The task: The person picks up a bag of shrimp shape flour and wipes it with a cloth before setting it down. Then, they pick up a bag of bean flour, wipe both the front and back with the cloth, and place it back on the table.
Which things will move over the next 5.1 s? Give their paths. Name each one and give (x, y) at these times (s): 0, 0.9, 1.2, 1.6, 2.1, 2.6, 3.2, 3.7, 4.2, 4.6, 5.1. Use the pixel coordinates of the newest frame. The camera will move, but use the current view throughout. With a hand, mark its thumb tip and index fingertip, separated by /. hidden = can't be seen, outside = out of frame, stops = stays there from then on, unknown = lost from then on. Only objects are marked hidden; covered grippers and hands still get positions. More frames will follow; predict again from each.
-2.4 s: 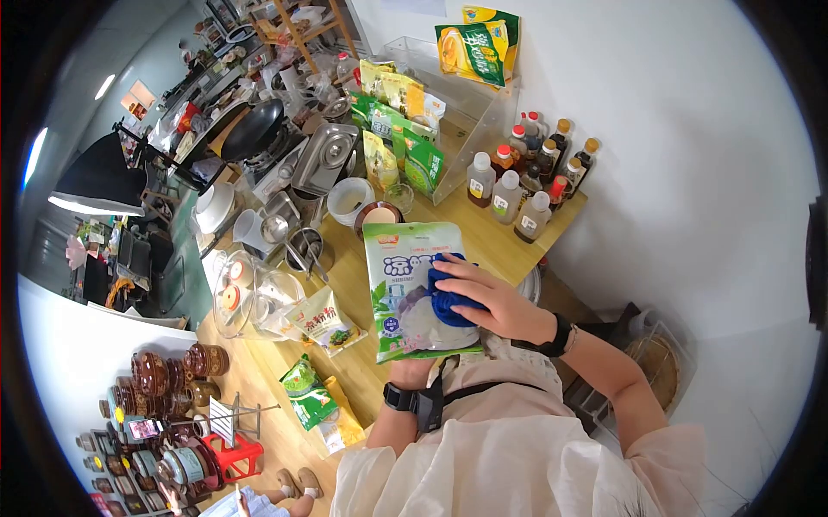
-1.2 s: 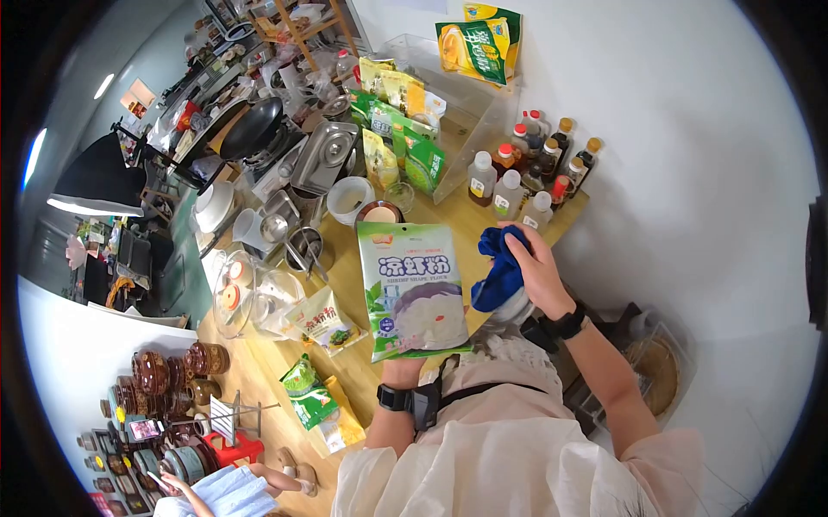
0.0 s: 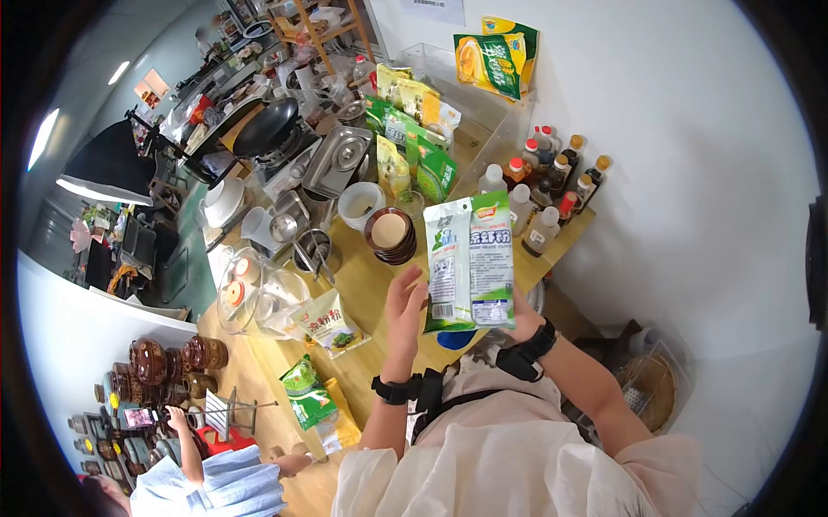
green and white shrimp shape flour bag: (470, 262) (447, 271) (450, 273) (451, 276) (451, 269) (493, 279) (500, 282) (492, 293) hidden hidden hidden
blue cloth: (455, 339) (520, 248) (541, 230) (486, 218) (460, 274) (490, 289) (510, 310) (501, 298) (462, 315) (443, 312) (429, 309)
left hand: (418, 283)/(417, 267) (434, 306)/(433, 287) (432, 301)/(433, 287) (429, 294)/(445, 283) (398, 293)/(442, 278) (440, 302)/(471, 271) (465, 315)/(480, 288) (454, 321)/(471, 289) unknown
right hand: (492, 284)/(470, 268) (522, 224)/(514, 214) (555, 191)/(541, 172) (496, 173)/(475, 140) (462, 299)/(448, 266) (500, 337)/(472, 304) (523, 339)/(495, 335) (504, 332)/(495, 298) (470, 353)/(451, 326) (450, 347)/(431, 320) unknown

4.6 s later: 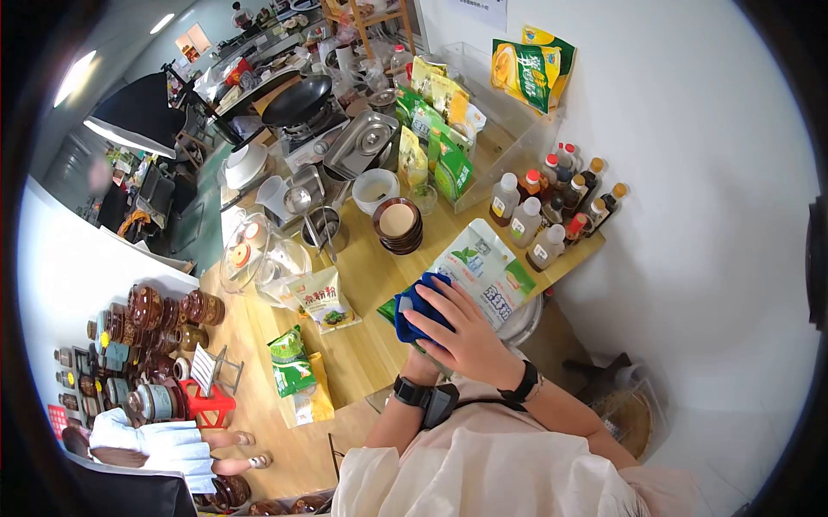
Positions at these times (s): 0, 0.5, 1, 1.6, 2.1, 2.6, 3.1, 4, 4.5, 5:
green and white shrimp shape flour bag: hidden hidden hidden (426, 292) (425, 282) (410, 280) (409, 272) hidden hidden hidden
blue cloth: (422, 308) (410, 303) (398, 298) (466, 253) (395, 296) (386, 313) (409, 319) (410, 257) (443, 254) (467, 284)

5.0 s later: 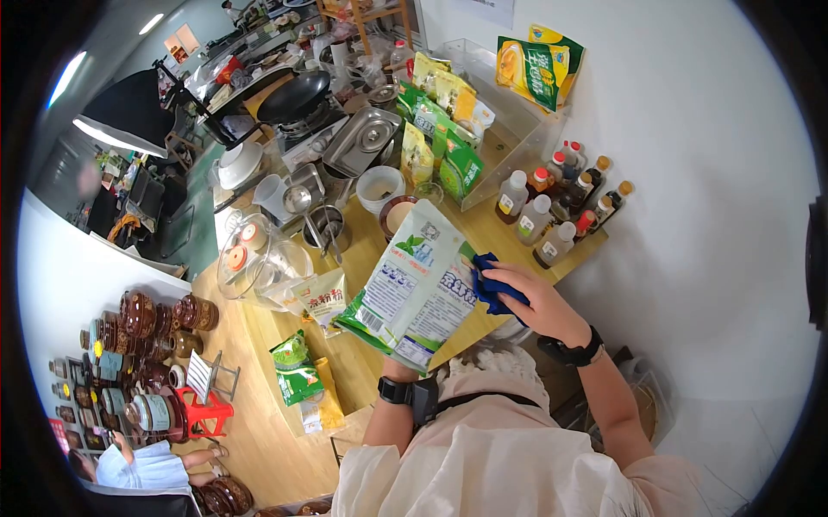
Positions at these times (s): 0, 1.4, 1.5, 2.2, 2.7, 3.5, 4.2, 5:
blue cloth: (495, 284) (418, 334) (420, 332) (445, 309) (492, 271) (442, 310) (410, 308) (475, 249)
right hand: (502, 298)/(487, 273) (429, 376)/(395, 365) (432, 375)/(398, 364) (452, 344)/(427, 324) (499, 284)/(495, 258) (444, 356)/(422, 337) (415, 345)/(391, 332) (477, 264)/(467, 242)

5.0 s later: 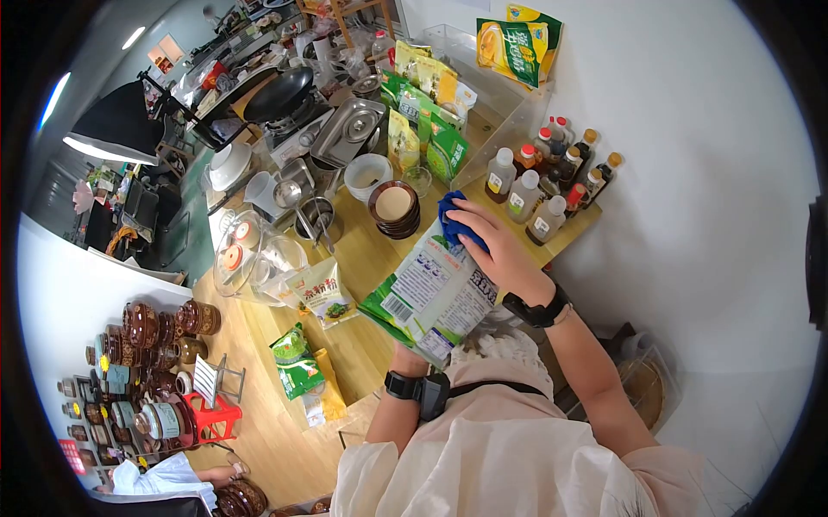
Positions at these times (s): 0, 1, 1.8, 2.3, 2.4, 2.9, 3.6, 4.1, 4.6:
green and white shrimp shape flour bag: hidden (420, 279) (380, 284) (373, 290) (370, 287) (379, 248) (416, 254) (392, 267) (383, 282)
blue cloth: (459, 222) (452, 291) (455, 289) (448, 260) (443, 271) (443, 259) stops
right hand: (463, 238)/(451, 216) (456, 329)/(434, 305) (461, 306)/(446, 286) (433, 257)/(433, 239) (424, 258)/(424, 246) (428, 238)/(409, 246) (461, 234)/(417, 241) (424, 256)/(403, 273) (397, 275)/(395, 276)

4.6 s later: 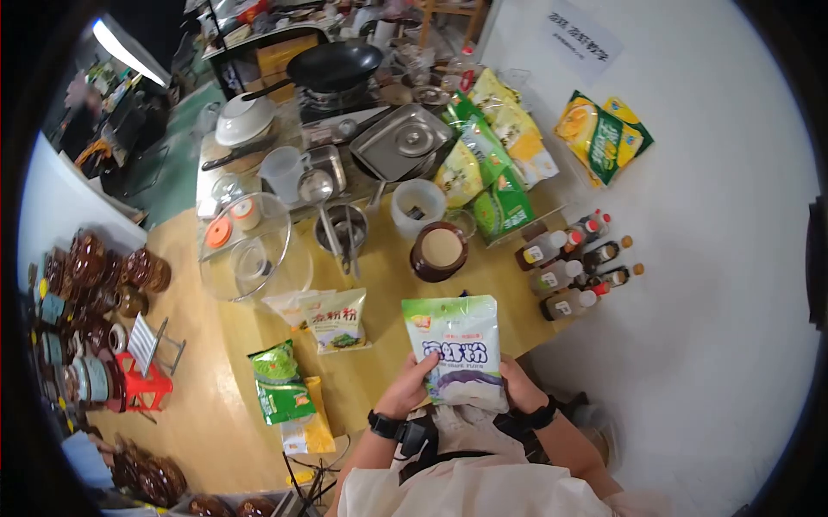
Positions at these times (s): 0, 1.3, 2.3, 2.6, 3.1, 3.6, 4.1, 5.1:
green and white shrimp shape flour bag: (455, 353) (542, 271) (554, 176) (558, 172) (545, 176) (544, 187) stops
left hand: (436, 352)/(444, 343) (490, 310)/(487, 282) (434, 333)/(436, 324) (435, 333)/(438, 325) (438, 332)/(439, 326) (438, 329)/(441, 323) (440, 332)/(444, 327) (432, 326)/(435, 322)
right hand: (494, 361)/(468, 349) (570, 268)/(576, 271) (565, 168)/(573, 166) (576, 161)/(580, 161) (559, 170)/(563, 171) (557, 184)/(557, 186) (554, 161)/(566, 169) (537, 113)/(542, 115)

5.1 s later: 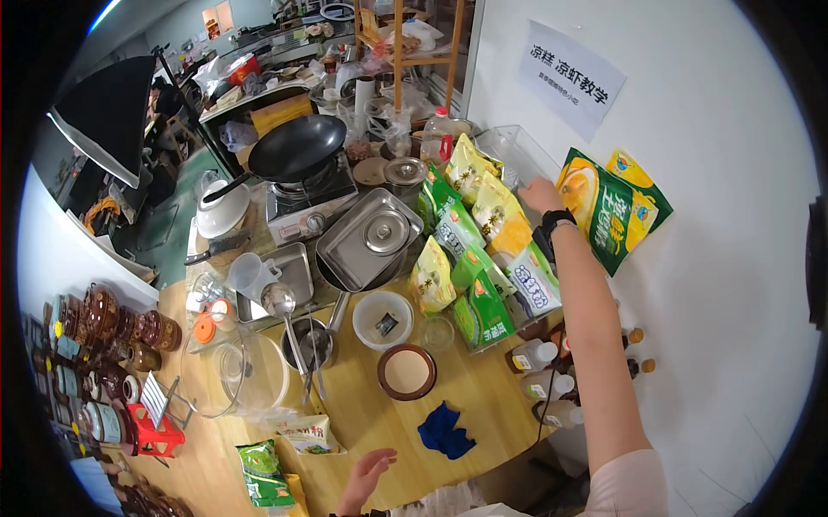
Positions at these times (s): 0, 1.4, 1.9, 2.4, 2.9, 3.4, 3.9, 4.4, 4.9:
silver bean flour bag: hidden (521, 175) (548, 151) (469, 297) (318, 508) outside outside outside outside
left hand: (387, 460)/(393, 453) (383, 462)/(388, 452) (388, 469)/(393, 460) (393, 479)/(398, 460) outside/(334, 483) outside/(326, 511) outside outside outside
right hand: (522, 190)/(530, 189) (538, 168)/(538, 175) (583, 152)/(576, 154) (580, 279)/(563, 282) outside outside outside outside outside

